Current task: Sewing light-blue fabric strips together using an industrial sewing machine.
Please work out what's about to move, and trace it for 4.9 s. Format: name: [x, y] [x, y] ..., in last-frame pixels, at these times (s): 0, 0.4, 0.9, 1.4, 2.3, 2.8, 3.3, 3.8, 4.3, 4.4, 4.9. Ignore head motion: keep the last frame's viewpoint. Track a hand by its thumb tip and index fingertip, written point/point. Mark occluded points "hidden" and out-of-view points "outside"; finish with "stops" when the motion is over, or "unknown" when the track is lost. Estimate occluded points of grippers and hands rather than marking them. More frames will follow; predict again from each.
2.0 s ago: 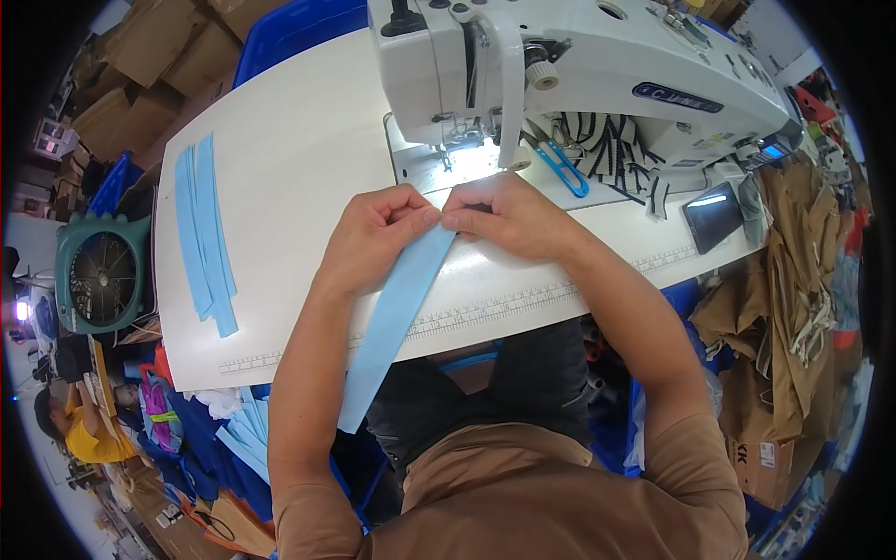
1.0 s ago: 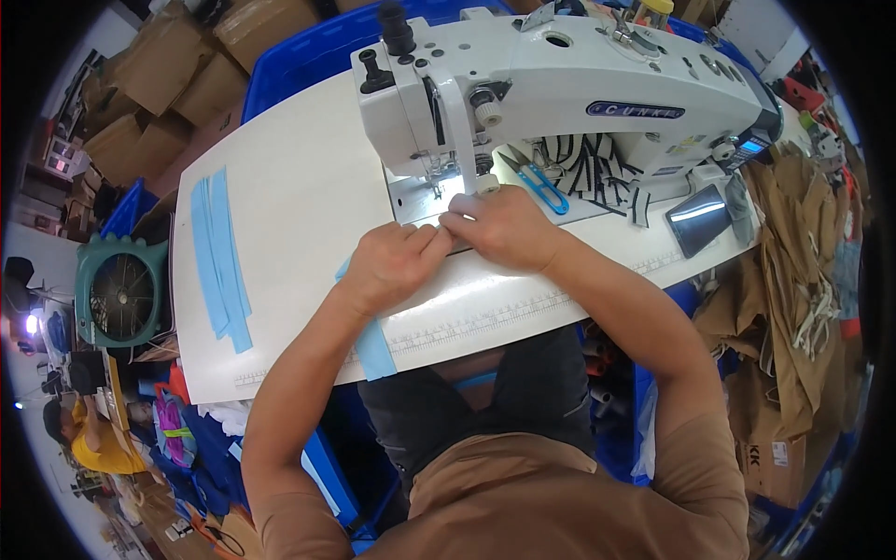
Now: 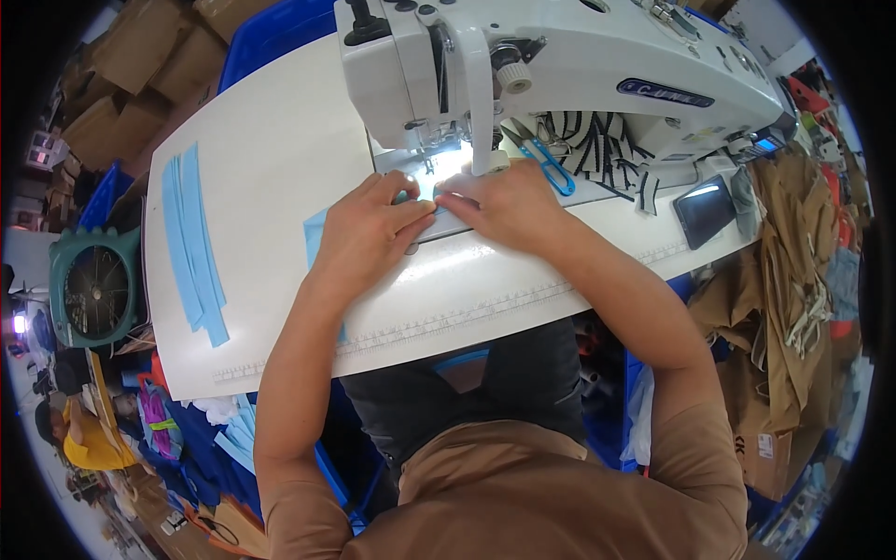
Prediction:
light-blue fabric strip: [314, 232] [316, 231] [314, 224] [316, 222] [316, 221] [316, 222] [318, 208] stops
left hand: [424, 223]/[426, 209] [419, 215]/[424, 199] [417, 206]/[422, 189] [417, 203]/[424, 185] [414, 199]/[421, 183] [410, 205]/[424, 187] [411, 188]/[421, 175] [403, 185]/[419, 170] [408, 179]/[421, 167] stops

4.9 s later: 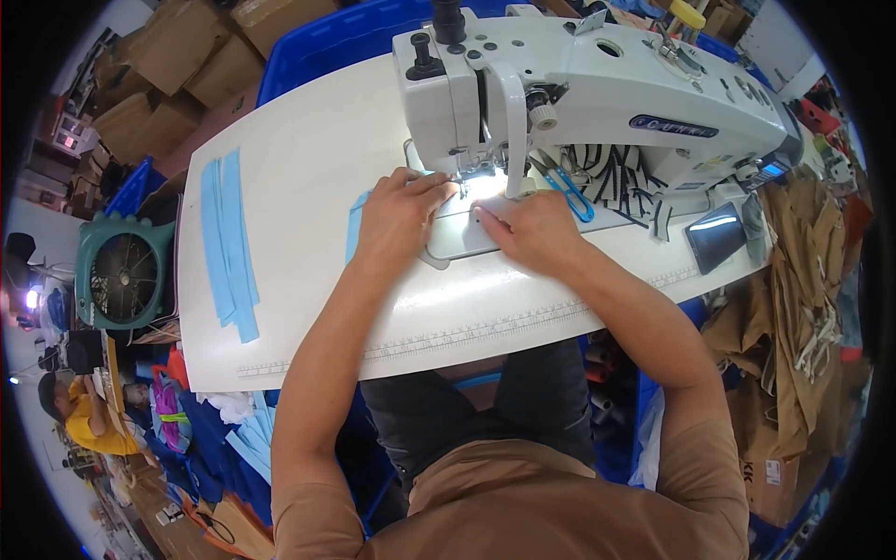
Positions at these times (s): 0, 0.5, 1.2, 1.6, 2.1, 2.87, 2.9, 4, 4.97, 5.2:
light-blue fabric strip: [356, 221] [373, 289] [344, 237] [401, 242] [454, 240] [430, 268] stops
left hand: [440, 200]/[452, 185] [412, 202]/[411, 194] [272, 312]/[268, 311] [309, 240]/[315, 234] [451, 202]/[435, 223] [441, 212]/[445, 219] stops
right hand: [484, 217]/[483, 211] [491, 211]/[490, 207] [500, 211]/[499, 208] [477, 209]/[481, 208] [471, 224]/[486, 232] [461, 218]/[474, 229] [462, 216]/[474, 227] [462, 222]/[458, 209] [465, 220]/[459, 204] [467, 221]/[460, 202]

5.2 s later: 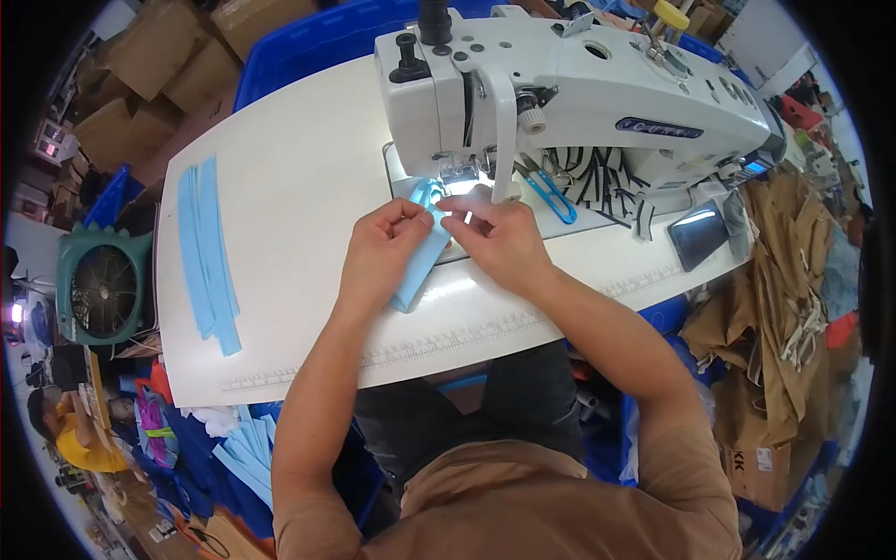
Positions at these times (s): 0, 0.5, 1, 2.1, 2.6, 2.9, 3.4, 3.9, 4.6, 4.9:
light-blue fabric strip: [417, 273] [413, 272] [419, 271] [413, 281] [405, 280] [408, 277] [413, 276] [417, 200] [420, 193] [373, 229]
left hand: [428, 216]/[431, 223] [423, 218]/[428, 223] [426, 220]/[426, 230] [432, 227]/[433, 235] [430, 229]/[430, 235] [426, 224]/[428, 232] [431, 231]/[431, 235] [436, 225]/[432, 221] [439, 215]/[435, 215] [453, 230]/[453, 226]
right hand: [449, 225]/[441, 206] [446, 237]/[434, 217] [448, 220]/[444, 222] [444, 235]/[455, 248] [440, 241]/[449, 253] [443, 242]/[456, 252] [441, 248]/[457, 257] [445, 241]/[465, 249] [460, 227]/[466, 230] [472, 225]/[470, 218]

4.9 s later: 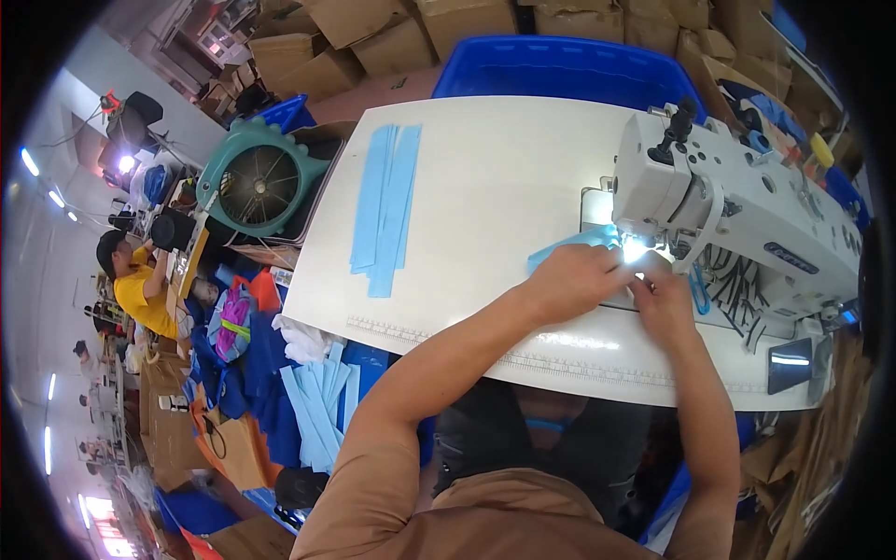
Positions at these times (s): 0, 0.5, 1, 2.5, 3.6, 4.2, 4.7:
light-blue fabric strip: [552, 252] [556, 240] [553, 245] [544, 235] [545, 232] [545, 228] [548, 224]
left hand: [615, 280]/[616, 277] [606, 289]/[611, 283] [603, 293]/[601, 288] [599, 276]/[609, 265] stops

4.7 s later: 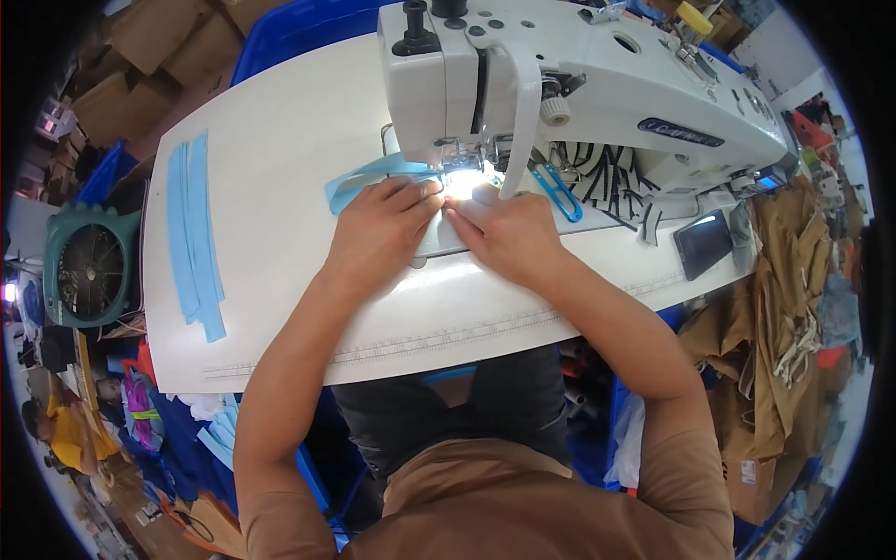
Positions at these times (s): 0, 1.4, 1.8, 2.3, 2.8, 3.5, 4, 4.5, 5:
light-blue fabric strip: [346, 186] [349, 176] [348, 176] [359, 171] [336, 173] [354, 414] [204, 409] hidden hidden
left hand: [427, 215]/[441, 201] [429, 207]/[435, 190] [430, 206]/[433, 185] [432, 203]/[434, 184] [396, 174]/[384, 173] [341, 409]/[353, 401] [223, 429]/[218, 421] [172, 360]/[170, 353] [220, 271]/[209, 276]
right hand: [456, 218]/[458, 210] [459, 216]/[453, 204] [467, 204]/[479, 201] [479, 192]/[498, 208] [472, 193]/[498, 206] [382, 385]/[389, 381] [458, 250]/[458, 250] [410, 239]/[451, 244] [412, 232]/[445, 242]

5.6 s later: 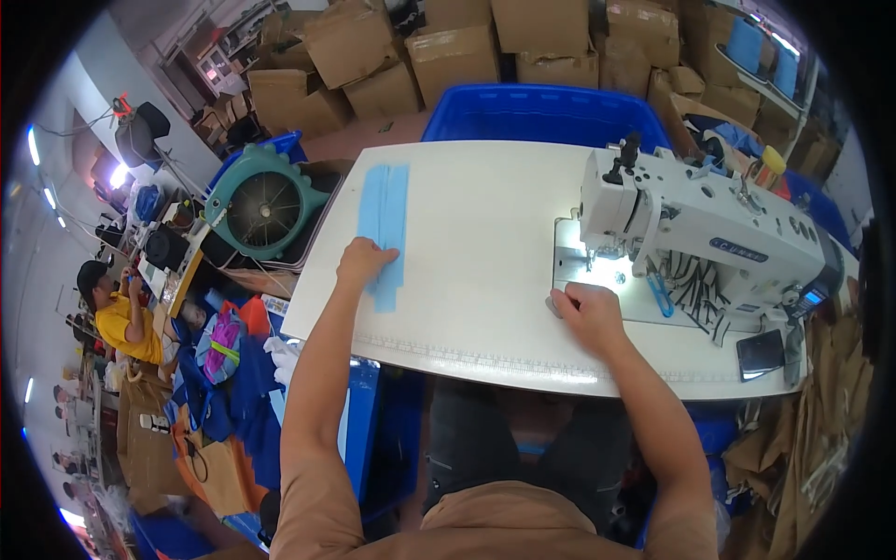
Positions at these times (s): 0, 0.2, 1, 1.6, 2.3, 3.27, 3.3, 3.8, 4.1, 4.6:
light-blue fabric strip: [386, 232] [386, 231] [530, 294] [520, 312] [541, 327] [543, 367] [541, 366] [533, 361] stops
left hand: [395, 254]/[376, 256] [390, 253]/[375, 254] [501, 311]/[515, 321] [503, 336]/[503, 347] [493, 349]/[509, 363] [566, 286]/[566, 293] [566, 287]/[565, 294] [570, 289]/[566, 296] [571, 286]/[568, 294] [572, 283]/[570, 289]
right hand: [556, 294]/[573, 309] [555, 294]/[572, 309] [531, 302]/[538, 319] [526, 309]/[526, 331] [525, 328]/[524, 340] [585, 283]/[586, 290] [586, 281]/[587, 289] [587, 284]/[586, 287] stops

